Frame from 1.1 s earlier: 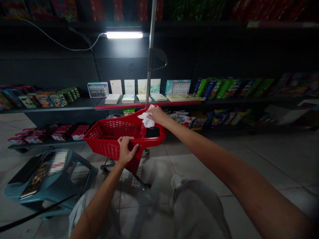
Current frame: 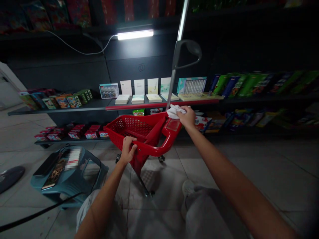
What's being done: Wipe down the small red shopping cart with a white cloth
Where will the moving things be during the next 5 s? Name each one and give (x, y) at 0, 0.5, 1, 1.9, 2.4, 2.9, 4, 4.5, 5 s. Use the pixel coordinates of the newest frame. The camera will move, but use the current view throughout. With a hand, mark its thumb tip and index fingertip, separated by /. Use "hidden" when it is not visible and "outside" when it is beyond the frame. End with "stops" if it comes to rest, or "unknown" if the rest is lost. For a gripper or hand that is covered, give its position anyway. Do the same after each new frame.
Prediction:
small red shopping cart: (145, 135) (151, 132) (150, 133) (149, 133) (147, 133) (147, 132) hidden (147, 128) (143, 128)
white cloth: (174, 112) (186, 116) (168, 134) hidden hidden (153, 141) (147, 146) (141, 143) (151, 139)
right hand: (178, 112)/(178, 109) (191, 120)/(191, 115) (174, 138)/(169, 132) unknown

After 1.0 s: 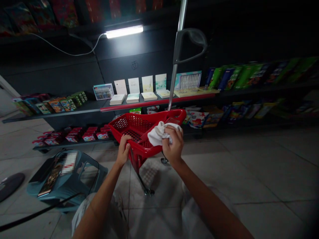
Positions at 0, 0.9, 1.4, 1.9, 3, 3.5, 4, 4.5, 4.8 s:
small red shopping cart: (143, 133) (141, 133) (140, 133) (139, 132) hidden (140, 128) (135, 128) (136, 135) (136, 137)
white cloth: (159, 133) hidden hidden (146, 142) (137, 147) (132, 145) (142, 140) (156, 123) (156, 121)

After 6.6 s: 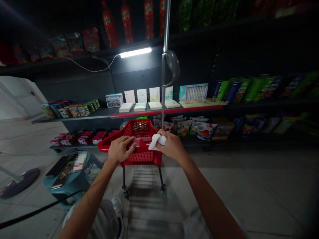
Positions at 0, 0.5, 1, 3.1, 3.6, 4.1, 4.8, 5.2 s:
small red shopping cart: (140, 140) (138, 141) (149, 137) (156, 132) (152, 137) (143, 138) (143, 136) (147, 137)
white cloth: (157, 141) (145, 150) (134, 156) (143, 135) (159, 135) (173, 136) (131, 137) (120, 136)
left hand: (135, 144)/(135, 138) (119, 142)/(124, 139) (126, 137)/(129, 137) (132, 128)/(133, 130) (123, 128)/(125, 131) (110, 130)/(114, 130) (112, 129)/(114, 129) (115, 128)/(117, 128)
right hand: (156, 142)/(157, 139) (143, 153)/(143, 148) (133, 156)/(132, 150) (142, 135)/(141, 128) (162, 137)/(160, 132) (174, 139)/(173, 133) (133, 136)/(133, 136) (120, 135)/(122, 131)

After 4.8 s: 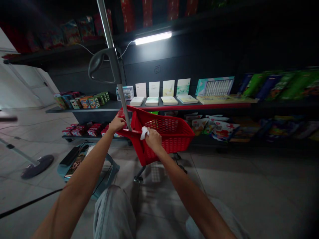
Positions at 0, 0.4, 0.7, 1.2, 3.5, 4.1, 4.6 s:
white cloth: (145, 133) (133, 131) (137, 132) (169, 138) (154, 148) (180, 139) (157, 148)
left hand: (124, 123)/(126, 123) (128, 122)/(130, 122) (132, 126)/(130, 126) (131, 124)/(130, 125) (135, 119)/(134, 122) (132, 118)/(132, 121) (131, 119)/(131, 121)
right hand: (148, 132)/(147, 132) (134, 130)/(135, 125) (139, 134)/(137, 126) (172, 139)/(168, 131) (155, 148)/(156, 148) (180, 138)/(182, 138) (153, 148)/(156, 148)

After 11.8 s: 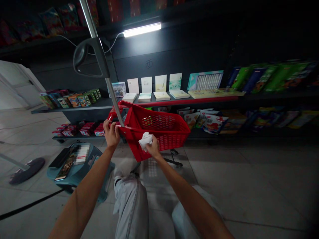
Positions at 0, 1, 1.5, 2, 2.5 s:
small red shopping cart: (151, 129) (149, 130) (149, 130) (150, 130) (140, 129)
white cloth: (146, 140) (170, 132) (177, 132) (172, 133) (158, 140)
left hand: (116, 127)/(117, 125) (116, 128)/(117, 125) (116, 126)/(114, 121) (143, 135)/(126, 136) (140, 134)/(124, 138)
right hand: (145, 141)/(146, 139) (173, 134)/(172, 128) (179, 135)/(179, 128) (176, 137)/(175, 128) (162, 141)/(160, 134)

